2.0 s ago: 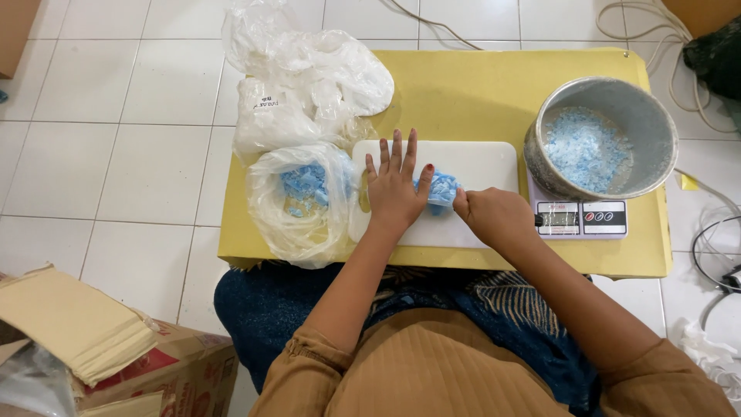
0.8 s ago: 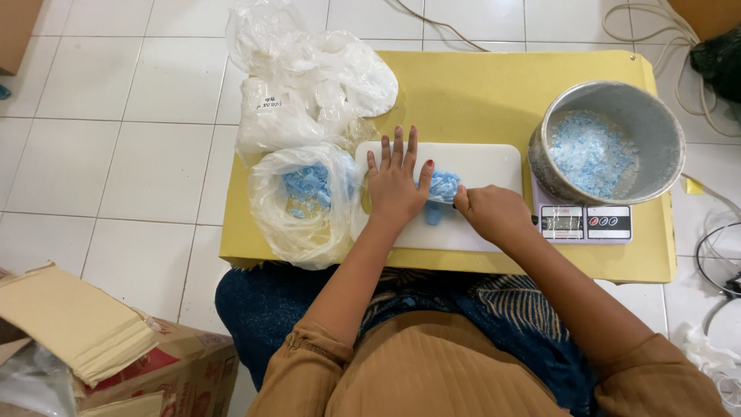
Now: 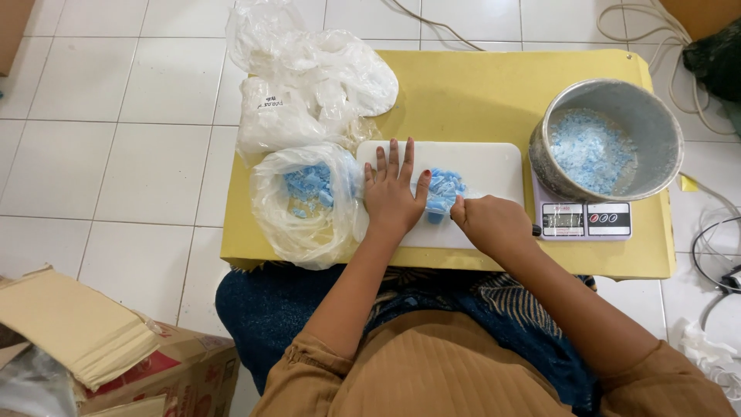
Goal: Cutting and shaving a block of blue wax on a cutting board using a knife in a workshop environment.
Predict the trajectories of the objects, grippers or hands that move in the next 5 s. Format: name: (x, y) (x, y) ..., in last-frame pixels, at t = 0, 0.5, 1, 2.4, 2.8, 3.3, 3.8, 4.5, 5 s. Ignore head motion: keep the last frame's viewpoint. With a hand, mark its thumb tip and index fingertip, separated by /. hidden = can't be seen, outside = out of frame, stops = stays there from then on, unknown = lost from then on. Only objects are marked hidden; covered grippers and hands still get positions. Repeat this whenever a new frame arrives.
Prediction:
left hand: (428, 172)/(410, 140) (429, 170)/(412, 139) (429, 168)/(411, 136) (425, 179)/(407, 146) (427, 179)/(409, 145) (430, 177)/(409, 146) (431, 186)/(410, 152) (425, 187)/(406, 155) (425, 187)/(405, 154)

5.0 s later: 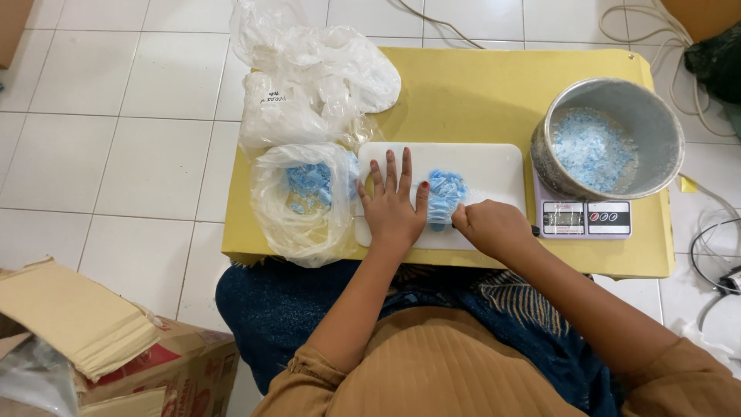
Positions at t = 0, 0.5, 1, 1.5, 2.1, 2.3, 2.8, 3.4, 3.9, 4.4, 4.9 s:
left hand: (426, 184)/(406, 151) (427, 178)/(411, 144) (436, 173)/(421, 138) (433, 177)/(416, 144) (436, 172)/(418, 136) (435, 171)/(417, 137) (433, 174)/(413, 142) (433, 171)/(414, 139) stops

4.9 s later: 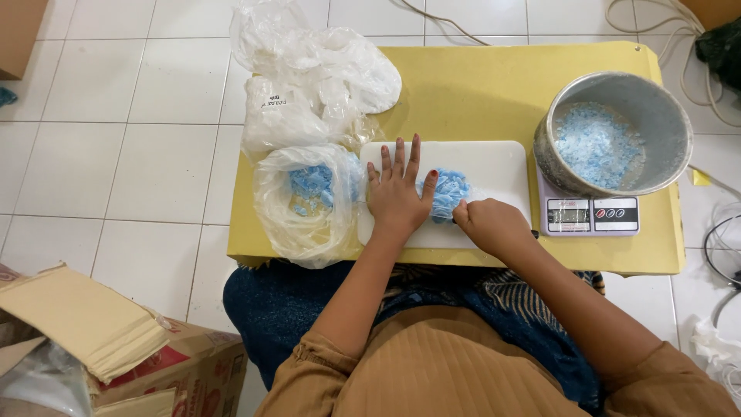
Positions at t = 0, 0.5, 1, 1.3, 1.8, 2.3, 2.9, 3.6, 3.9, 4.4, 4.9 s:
left hand: (436, 173)/(417, 138) (430, 172)/(411, 135) (443, 178)/(428, 141) (434, 172)/(414, 134) (432, 172)/(411, 139) (435, 169)/(415, 136) (436, 170)/(416, 134) (434, 180)/(415, 146) (433, 180)/(414, 146) (439, 177)/(419, 143) (408, 193)/(401, 150)

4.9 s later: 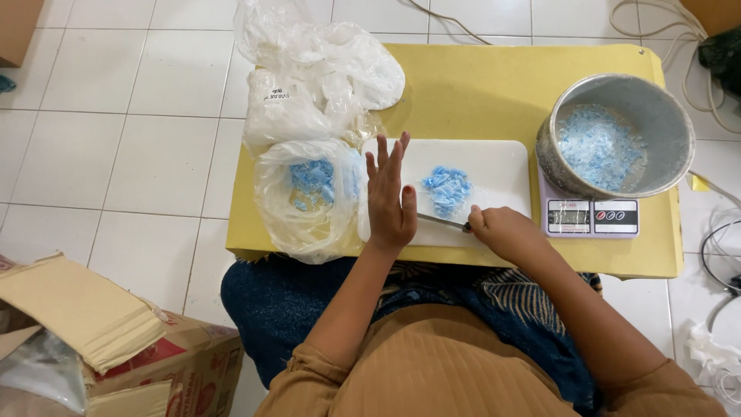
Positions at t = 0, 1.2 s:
kitchen knife with black handle: (450, 224) (446, 200)
left hand: (411, 188)/(405, 144) (317, 199)/(324, 179)
right hand: (466, 210)/(482, 240) (478, 197)/(482, 232)

